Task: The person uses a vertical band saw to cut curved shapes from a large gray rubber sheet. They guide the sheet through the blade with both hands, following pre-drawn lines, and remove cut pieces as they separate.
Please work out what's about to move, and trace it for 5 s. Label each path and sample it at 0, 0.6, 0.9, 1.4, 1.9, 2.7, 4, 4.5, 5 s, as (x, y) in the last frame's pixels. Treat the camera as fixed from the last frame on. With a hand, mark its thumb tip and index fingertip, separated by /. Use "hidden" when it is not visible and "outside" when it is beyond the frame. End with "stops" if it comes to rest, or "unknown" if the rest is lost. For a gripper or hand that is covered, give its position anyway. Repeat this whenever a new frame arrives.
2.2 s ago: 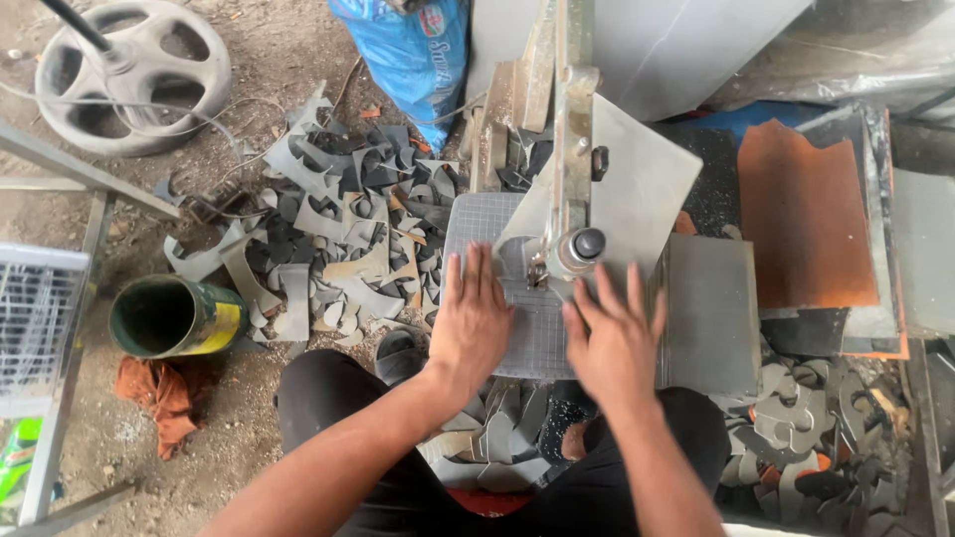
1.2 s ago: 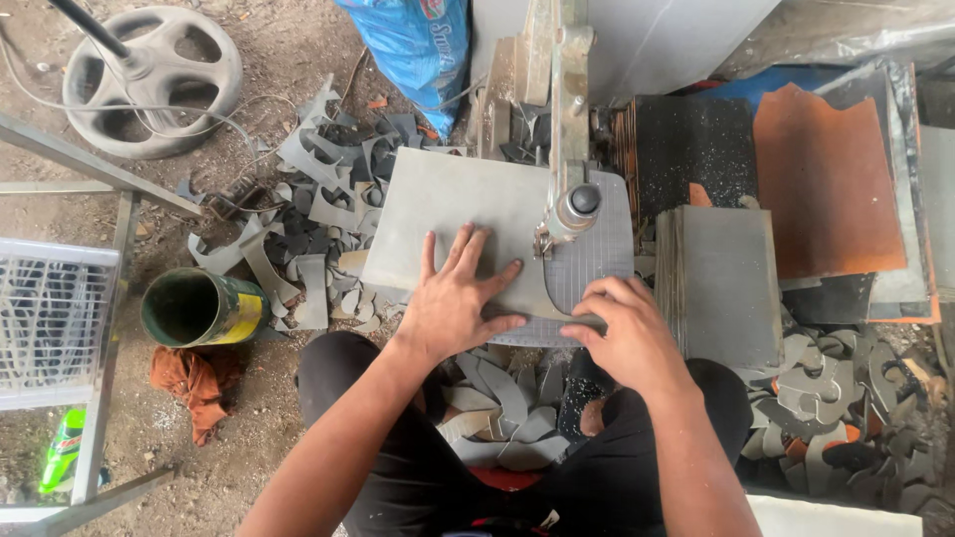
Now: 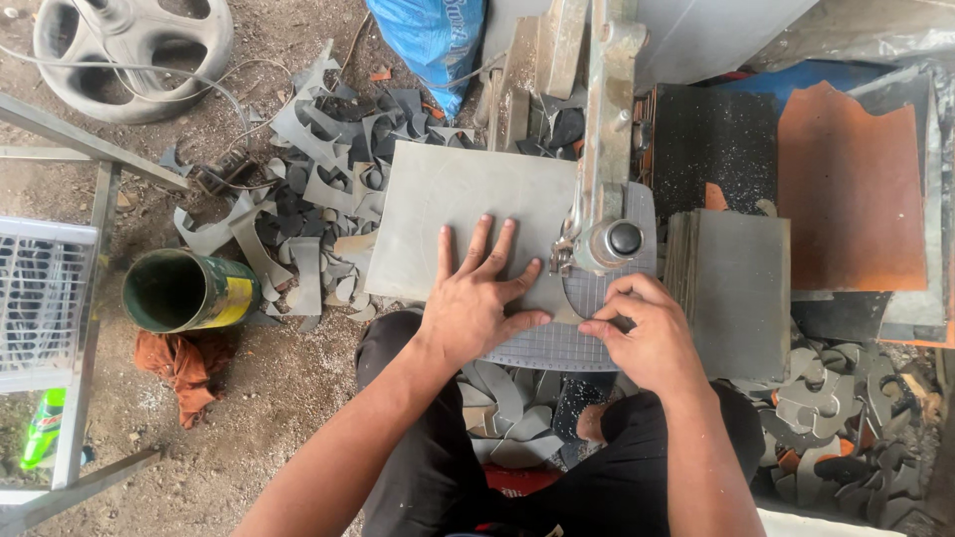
large gray rubber sheet: (475, 227) (470, 219) (471, 216) (457, 220) (440, 261) (439, 278) (481, 340) (564, 382) (560, 380)
left hand: (544, 325)/(537, 265) (546, 314)/(535, 254) (547, 306)/(536, 247) (553, 294)/(529, 239) (532, 311)/(529, 260) (546, 298)/(528, 244) (523, 329)/(496, 280) (543, 374)/(534, 319) (541, 372)/(532, 319)
right hand: (582, 328)/(596, 318) (584, 313)/(594, 301) (589, 305)/(594, 296) (610, 279)/(602, 259) (617, 251)/(625, 232) (570, 287)/(579, 268) (565, 365)/(581, 327) (571, 350)/(581, 301) (569, 346)/(578, 299)

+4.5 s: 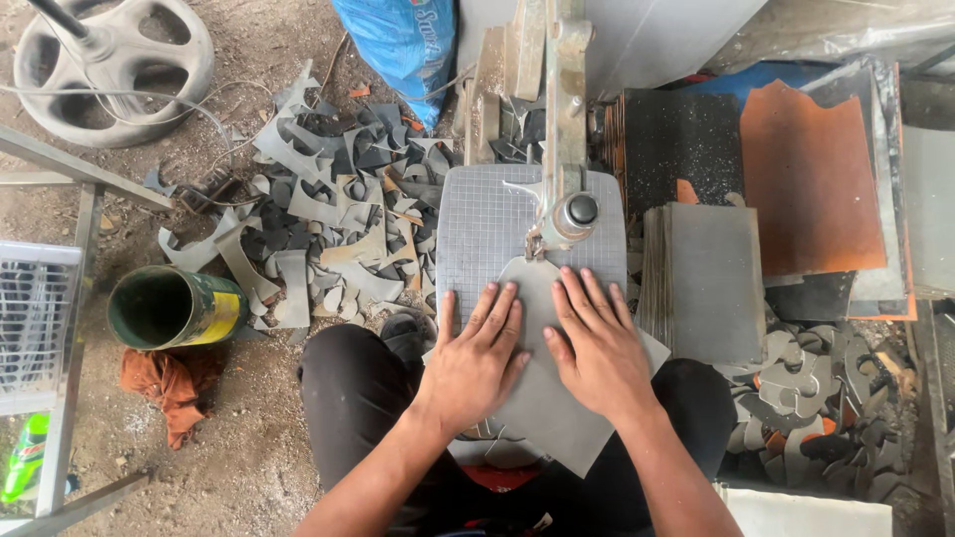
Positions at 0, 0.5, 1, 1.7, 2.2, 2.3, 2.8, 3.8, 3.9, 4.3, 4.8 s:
large gray rubber sheet: (546, 361) (543, 359) (545, 358) (549, 349) (554, 337) (555, 333) (560, 319) (563, 294) (564, 292) (560, 278) (560, 267)
left hand: (525, 355)/(514, 302) (524, 353)/(512, 302) (524, 353)/(512, 301) (523, 341)/(515, 295) (524, 327)/(518, 284) (525, 325)/(519, 281) (530, 315)/(520, 270) (544, 282)/(507, 232) (546, 280)/(506, 229) (510, 283)/(507, 234) (515, 279)/(507, 226)
right hand: (551, 331)/(558, 283) (549, 327)/(555, 282) (549, 324)/(553, 281) (554, 315)/(553, 276) (558, 297)/(554, 261) (560, 294)/(555, 257) (561, 279)/(554, 248) (564, 261)/(553, 234) (565, 260)/(554, 232) (558, 292)/(577, 256) (566, 278)/(579, 260)

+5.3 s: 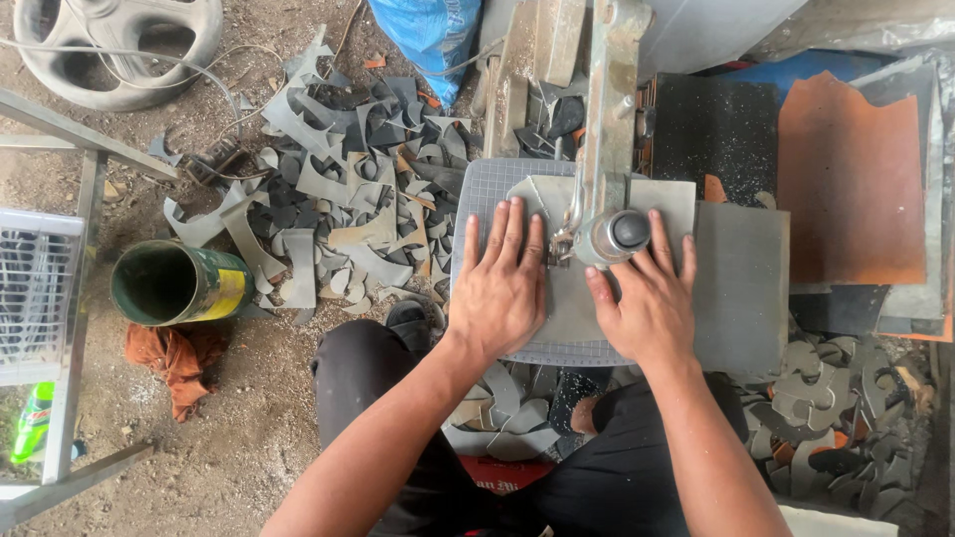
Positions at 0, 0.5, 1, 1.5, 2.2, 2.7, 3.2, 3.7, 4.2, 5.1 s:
large gray rubber sheet: (588, 261) (587, 244) (583, 221) (568, 200) (539, 165) (515, 160) (503, 167) (447, 225) (444, 265) (444, 233)
left hand: (537, 271)/(530, 213) (539, 257)/(531, 197) (543, 243)/(525, 182) (529, 221)/(510, 172) (524, 289)/(506, 199) (524, 293)/(546, 212) (531, 289)/(534, 212) (540, 297)/(507, 235) (528, 328)/(516, 283) (523, 292)/(516, 257)
right hand: (590, 270)/(595, 241) (598, 269)/(603, 234) (603, 249)/(601, 209) (600, 216)/(590, 171) (571, 132)/(586, 111) (563, 79)/(588, 79) (597, 275)/(603, 262) (561, 317)/(563, 283) (571, 310)/(575, 279) (571, 288)/(573, 260)

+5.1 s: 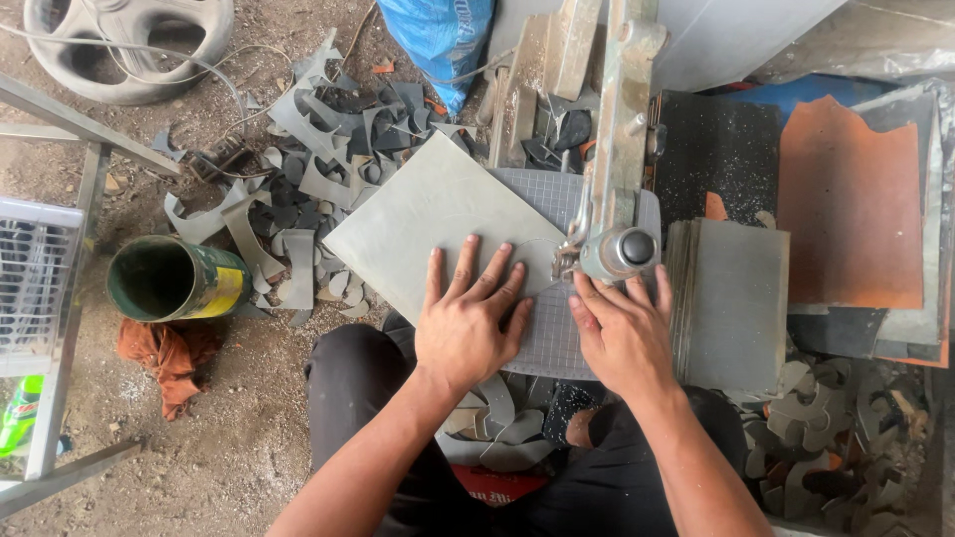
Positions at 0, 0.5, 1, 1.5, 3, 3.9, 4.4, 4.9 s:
large gray rubber sheet: (448, 242) (452, 230) (451, 274) (561, 393) (624, 248) (627, 237) (645, 284) (645, 270)
left hand: (525, 304)/(519, 268) (528, 282)/(526, 240) (493, 283)/(499, 218) (517, 350)/(488, 312) (528, 256)/(513, 200) (538, 229)/(535, 171) (566, 187)/(561, 132) (572, 169)/(571, 123)
right hand: (573, 301)/(575, 274) (580, 300)/(585, 269) (507, 444)/(519, 415) (532, 406)/(561, 356) (603, 267)/(586, 236) (596, 258)/(601, 193) (589, 291)/(636, 241) (595, 287)/(641, 229)

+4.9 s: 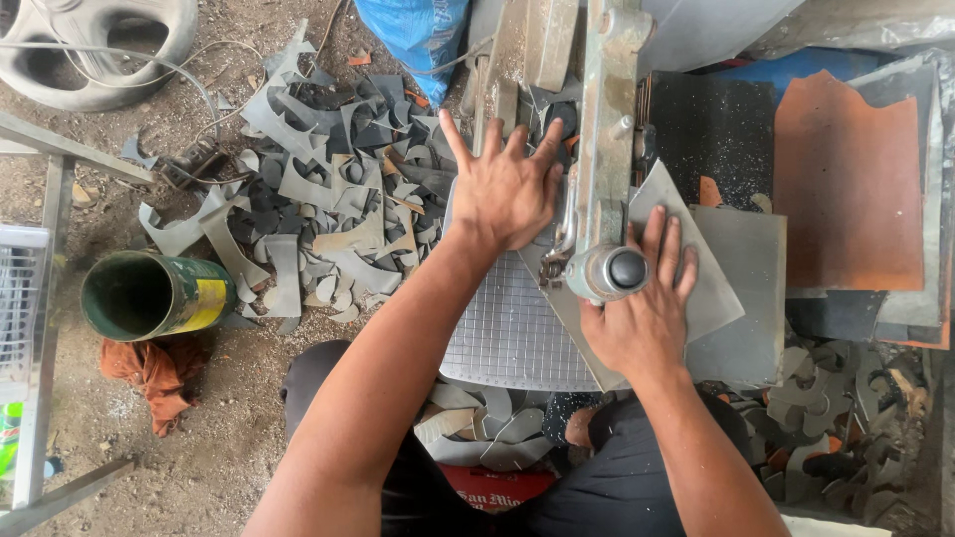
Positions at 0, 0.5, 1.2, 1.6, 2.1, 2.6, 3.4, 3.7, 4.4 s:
large gray rubber sheet: (639, 272) (641, 262) (628, 337) (539, 392) (542, 379) (545, 375) (551, 353) (555, 344) (555, 324)
dark gray rubber offcut: hidden (521, 197) (455, 142) (422, 186) stops
left hand: (556, 167)/(554, 117) (551, 151)/(541, 138) (420, 56)/(385, 93) (525, 373)/(507, 313) (521, 356)/(504, 295) (526, 354)/(508, 292) (533, 330)/(512, 268) (533, 321)/(512, 259) (531, 296)/(512, 234)
right hand: (587, 291)/(633, 227) (592, 278)/(637, 214) (594, 310)/(648, 256) (538, 346)/(577, 320) (564, 342)/(567, 314) (567, 338)/(571, 312) (574, 309)/(573, 289) (575, 302)/(577, 291) (581, 291)/(574, 264)

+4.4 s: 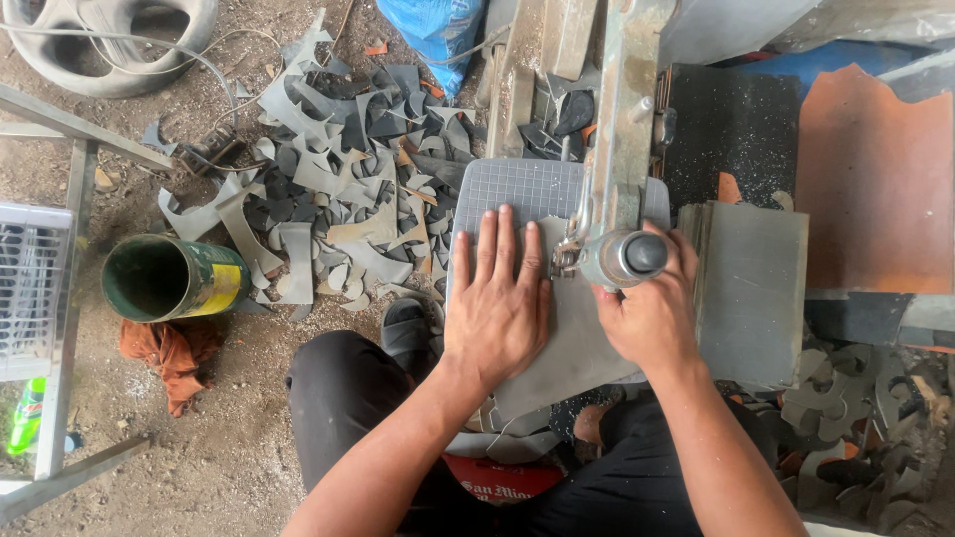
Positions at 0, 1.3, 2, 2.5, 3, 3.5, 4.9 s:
large gray rubber sheet: (567, 313) (555, 266) (561, 244) (567, 222) (559, 222) (572, 215) (633, 202)
left hand: (544, 284)/(526, 221) (549, 223)/(571, 170) (553, 191)/(574, 140) (558, 165)/(578, 117) (531, 206)/(499, 148) (541, 190)/(527, 129) (594, 131)/(601, 70)
right hand: (595, 280)/(588, 252) (592, 261)/(609, 213) (585, 244)/(604, 189) (594, 218)/(605, 160) (602, 279)/(610, 213) (593, 295)/(608, 258) (637, 252)/(632, 228)

